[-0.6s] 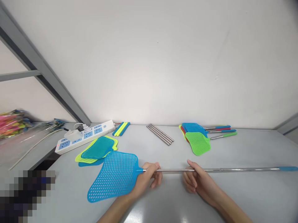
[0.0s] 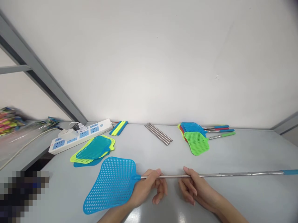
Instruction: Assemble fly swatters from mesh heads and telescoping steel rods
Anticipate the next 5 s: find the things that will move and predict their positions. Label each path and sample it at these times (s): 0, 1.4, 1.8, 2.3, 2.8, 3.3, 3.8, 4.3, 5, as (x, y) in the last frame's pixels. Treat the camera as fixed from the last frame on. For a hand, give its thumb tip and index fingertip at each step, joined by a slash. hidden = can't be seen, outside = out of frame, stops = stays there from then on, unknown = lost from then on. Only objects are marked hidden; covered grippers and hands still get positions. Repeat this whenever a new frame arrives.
blue fly swatter with telescoping steel handle: (176, 177) (177, 183) (176, 170) (176, 169) (178, 171) (179, 174) (181, 178) (180, 180) (178, 178)
left hand: (162, 168)/(168, 196) (168, 174)/(175, 197) (152, 159)/(162, 178) (129, 156)/(145, 162) (138, 156)/(154, 162) (144, 159)/(162, 166) (150, 163)/(168, 174) (154, 165)/(171, 175) (163, 169)/(172, 183)
right hand: (185, 168)/(198, 193) (178, 170)/(185, 199) (191, 158)/(198, 179) (189, 160)/(199, 182) (189, 164)/(197, 189) (186, 167)/(192, 194) (183, 169)/(187, 197) (181, 170)/(183, 199) (183, 166)/(178, 190)

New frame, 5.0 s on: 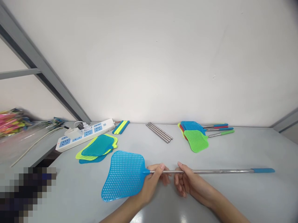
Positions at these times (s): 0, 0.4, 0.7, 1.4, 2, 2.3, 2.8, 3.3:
blue fly swatter with telescoping steel handle: (178, 172) (177, 169) (176, 162) (174, 171) (174, 179) (174, 182) (172, 174) (173, 164)
left hand: (164, 163)/(172, 177) (160, 160)/(167, 174) (150, 152)/(154, 166) (167, 166)/(168, 185) (168, 170)/(169, 202) (171, 174)/(168, 204) (161, 162)/(161, 185) (157, 158)/(155, 177)
right hand: (183, 160)/(178, 183) (181, 161)/(181, 179) (187, 156)/(191, 170) (182, 161)/(184, 183) (179, 169)/(181, 203) (177, 172)/(180, 208) (180, 164)/(182, 190) (193, 152)/(200, 171)

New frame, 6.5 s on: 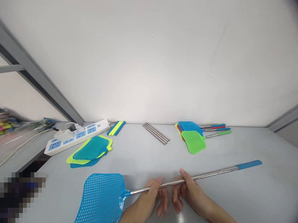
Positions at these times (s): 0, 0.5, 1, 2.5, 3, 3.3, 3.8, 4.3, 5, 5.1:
blue fly swatter with telescoping steel handle: (170, 183) (173, 176) (178, 168) (179, 177) (179, 178) (179, 178) (177, 175) (179, 169) stops
right hand: (183, 168)/(171, 199) (180, 165)/(179, 190) (186, 161)/(190, 182) (183, 167)/(185, 192) (181, 168)/(183, 194) (181, 168)/(182, 194) (184, 166)/(186, 185) (185, 162)/(186, 177) stops

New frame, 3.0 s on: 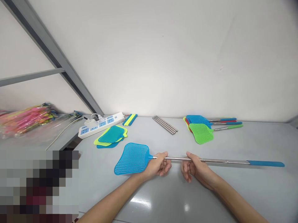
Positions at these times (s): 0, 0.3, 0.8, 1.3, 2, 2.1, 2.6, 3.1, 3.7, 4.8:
blue fly swatter with telescoping steel handle: (184, 159) (184, 159) (183, 157) (185, 153) (185, 152) (185, 152) (184, 154) (184, 153) (183, 156) (182, 162)
left hand: (168, 152)/(167, 171) (168, 151)/(167, 172) (170, 151)/(170, 170) (160, 144)/(161, 157) (158, 143)/(157, 153) (158, 142)/(157, 154) (153, 142)/(157, 152) (155, 141)/(156, 153) (150, 141)/(155, 153) (152, 149)/(157, 163)
right hand: (187, 152)/(187, 172) (187, 152)/(186, 172) (190, 151)/(191, 166) (190, 148)/(190, 160) (190, 148)/(190, 159) (190, 148)/(190, 160) (189, 148)/(188, 161) (190, 149)/(188, 162) (188, 151)/(189, 173) (184, 157)/(187, 179)

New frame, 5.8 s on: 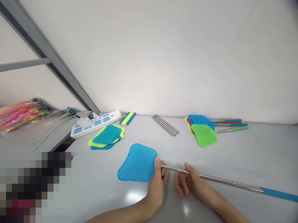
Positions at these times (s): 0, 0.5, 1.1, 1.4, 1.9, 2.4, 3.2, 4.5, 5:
blue fly swatter with telescoping steel handle: (185, 172) (186, 172) (186, 172) (185, 171) (184, 167) (184, 162) (187, 156) stops
left hand: (158, 158)/(162, 177) (160, 159)/(163, 177) (162, 159)/(165, 176) (161, 156)/(165, 174) (161, 155)/(162, 168) (157, 151)/(158, 165) (160, 149)/(159, 153) (164, 153)/(159, 152) (161, 150)/(159, 152)
right hand: (187, 162)/(188, 192) (186, 161)/(189, 192) (187, 161)/(188, 192) (186, 161)/(185, 190) (185, 159)/(187, 182) (190, 156)/(197, 173) (196, 151)/(201, 167) stops

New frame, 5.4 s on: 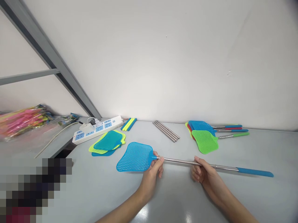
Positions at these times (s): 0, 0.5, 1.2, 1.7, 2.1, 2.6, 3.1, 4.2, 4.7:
blue fly swatter with telescoping steel handle: (189, 162) (191, 162) (191, 162) (191, 162) (191, 162) (190, 163) (190, 163) (180, 162) (161, 168)
left hand: (162, 157)/(160, 157) (158, 157)/(161, 156) (159, 157)/(161, 160) (159, 157)/(161, 159) (159, 157)/(161, 158) (158, 157)/(161, 159) (159, 157)/(162, 160) (163, 157)/(163, 158) (172, 167)/(175, 170)
right hand: (197, 157)/(202, 174) (197, 158)/(202, 174) (197, 158)/(203, 174) (196, 157)/(203, 173) (197, 158)/(203, 174) (197, 158)/(204, 174) (197, 158)/(203, 173) (195, 159)/(201, 174) (192, 162)/(197, 181)

